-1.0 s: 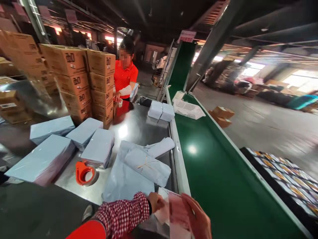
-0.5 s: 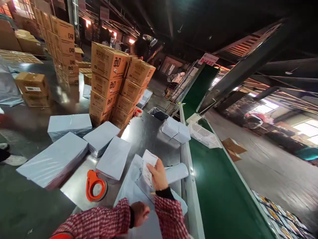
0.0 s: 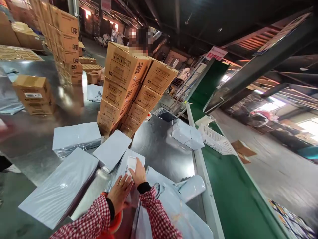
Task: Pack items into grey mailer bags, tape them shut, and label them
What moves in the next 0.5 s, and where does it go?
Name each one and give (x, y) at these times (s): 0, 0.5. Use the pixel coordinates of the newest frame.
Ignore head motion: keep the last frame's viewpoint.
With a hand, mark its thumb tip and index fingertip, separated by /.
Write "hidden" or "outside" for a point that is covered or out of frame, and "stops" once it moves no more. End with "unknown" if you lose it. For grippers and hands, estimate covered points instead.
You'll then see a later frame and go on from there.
left hand: (128, 205)/(133, 181) (125, 195)/(128, 181)
right hand: (132, 167)/(137, 158) (157, 171)/(163, 166)

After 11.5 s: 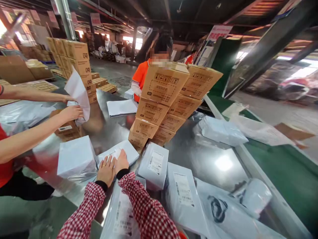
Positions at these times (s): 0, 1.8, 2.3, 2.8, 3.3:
small grey mailer parcel: (184, 196) (179, 196) (187, 188) (198, 177) (213, 162)
large grey mailer parcel: (122, 212) (187, 190) (211, 208) outside outside
white shipping label: (183, 189) (181, 189) (191, 180) (205, 168) (227, 151)
white shipping label: (114, 156) (118, 164) stops
left hand: (114, 167)/(116, 158) (151, 157)/(153, 162) unknown

